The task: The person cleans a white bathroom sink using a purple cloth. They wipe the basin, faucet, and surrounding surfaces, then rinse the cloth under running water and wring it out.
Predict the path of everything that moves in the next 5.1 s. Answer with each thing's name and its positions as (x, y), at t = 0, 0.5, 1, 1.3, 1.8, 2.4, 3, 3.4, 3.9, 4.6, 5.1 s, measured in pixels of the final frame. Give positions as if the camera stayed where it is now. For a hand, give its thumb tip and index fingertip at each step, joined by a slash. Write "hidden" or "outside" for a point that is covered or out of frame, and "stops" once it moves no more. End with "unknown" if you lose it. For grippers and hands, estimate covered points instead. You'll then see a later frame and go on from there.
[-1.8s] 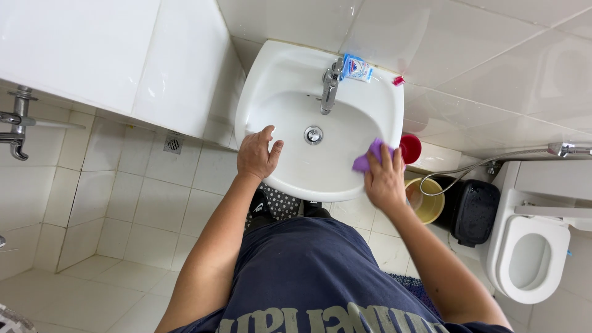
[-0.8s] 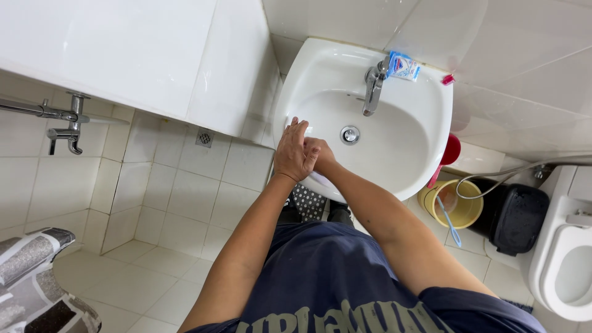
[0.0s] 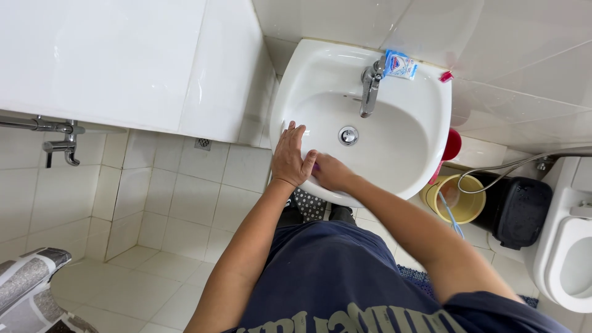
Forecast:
purple cloth: (316, 167) (342, 112) (373, 178) (358, 123) (354, 187) (346, 162) (365, 153) (372, 151) (368, 149) (390, 157) (391, 185)
left hand: (317, 150)/(302, 126) (314, 149)/(300, 126) (316, 150)/(302, 128) (315, 149)/(301, 126) (316, 151)/(302, 129) (320, 150)/(308, 130) (357, 142)/(356, 141) (368, 132)/(365, 126) (373, 136)/(380, 126) (381, 172)/(361, 164) (391, 185)/(364, 167)
right hand: (311, 170)/(313, 163) (336, 115)/(343, 114) (365, 186)/(370, 180) (352, 124)/(359, 117) (355, 189)/(360, 186) (351, 151)/(343, 150) (383, 142)/(368, 136) (387, 155)/(380, 134) (384, 149)/(390, 127) (424, 163)/(422, 159) (425, 164)/(409, 160)

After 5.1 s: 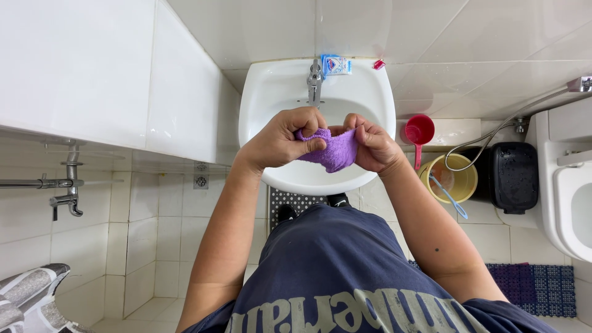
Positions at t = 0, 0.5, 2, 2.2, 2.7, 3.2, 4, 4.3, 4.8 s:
purple cloth: (334, 150) (322, 138) (325, 165) (348, 119) (307, 164) (298, 141) (300, 170) (331, 165) (294, 172)
left hand: (327, 147)/(300, 138) (320, 120)/(296, 116) (289, 149)/(278, 140) (287, 148)/(275, 139) (286, 145)/(273, 136) stops
right hand: (362, 126)/(350, 127) (369, 103)/(351, 106) (324, 183)/(320, 172) (347, 137)/(342, 134) (302, 172)/(303, 166) (282, 159)/(279, 147) (283, 166)/(290, 164) (331, 167)/(332, 164) (282, 170)/(283, 168)

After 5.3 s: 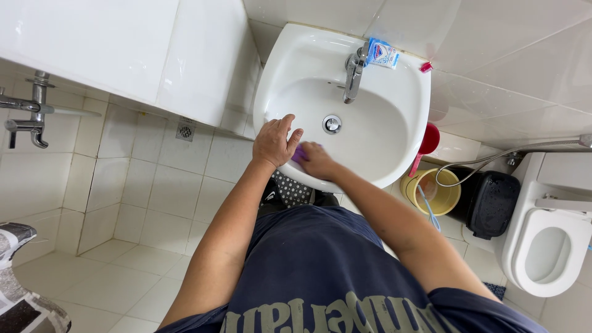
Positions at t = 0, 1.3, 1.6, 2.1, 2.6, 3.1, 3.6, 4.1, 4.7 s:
purple cloth: (300, 154) (333, 156) (302, 156) (302, 146) (342, 141) (361, 139) (350, 143) (340, 143) (332, 137)
right hand: (295, 159)/(298, 150) (330, 159)/(335, 160) (292, 154)/(299, 158) (297, 149)/(302, 143) (332, 156)/(326, 142) (349, 150)/(349, 138) (343, 153)/(339, 145) (341, 156)/(333, 146) (335, 150)/(324, 137)

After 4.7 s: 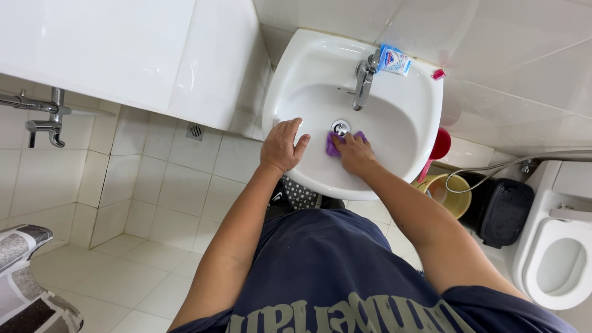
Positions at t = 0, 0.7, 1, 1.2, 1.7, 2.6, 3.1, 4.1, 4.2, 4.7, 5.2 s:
purple cloth: (342, 142) (359, 134) (326, 146) (328, 125) (354, 147) (327, 134) (346, 121) (309, 144) (307, 142) (394, 159) (330, 166)
right hand: (345, 156)/(334, 142) (355, 147)/(356, 129) (328, 160)/(327, 143) (329, 134)/(330, 117) (354, 156)/(359, 146) (335, 149)/(332, 130) (351, 134)/(350, 120) (295, 155)/(295, 149) (292, 139)/(291, 148) (371, 182)/(370, 177) (321, 181)/(310, 169)

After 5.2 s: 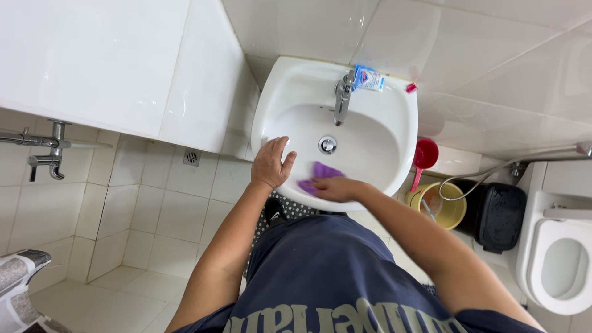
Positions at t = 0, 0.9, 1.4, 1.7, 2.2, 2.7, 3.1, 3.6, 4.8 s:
purple cloth: (320, 178) (287, 156) (263, 152) (252, 84) (245, 111) (262, 88) (259, 146) (337, 187) (381, 138)
left hand: (296, 151)/(287, 139) (291, 158)/(280, 131) (264, 154)/(251, 127) (259, 143)/(247, 124) (258, 147)/(240, 121) (259, 146)/(241, 121) (264, 153)/(245, 124) (259, 147)/(245, 123) (264, 148)/(256, 132)
right hand: (312, 193)/(301, 182) (278, 164)/(281, 157) (260, 168)/(262, 156) (251, 91)/(260, 88) (244, 119)/(252, 113) (248, 102)/(248, 89) (251, 156)/(261, 141) (316, 195)/(322, 191) (374, 147)/(370, 141)

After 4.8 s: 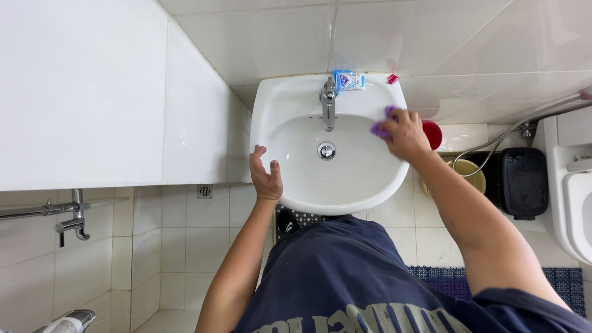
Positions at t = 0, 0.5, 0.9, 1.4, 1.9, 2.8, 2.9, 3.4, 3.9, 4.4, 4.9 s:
purple cloth: (385, 126) (366, 103) (367, 104) (378, 100) (380, 111) (376, 100) (377, 101) (395, 106) (393, 114) (390, 107) (400, 147)
right hand: (380, 136)/(375, 131) (345, 107)/(352, 99) (345, 102)/(348, 93) (367, 109)/(364, 100) (363, 117)/(363, 103) (370, 105)/(372, 95) (370, 106)/(372, 96) (389, 110)/(390, 101) (389, 124)/(388, 113) (389, 111)/(387, 105) (396, 158)/(397, 150)

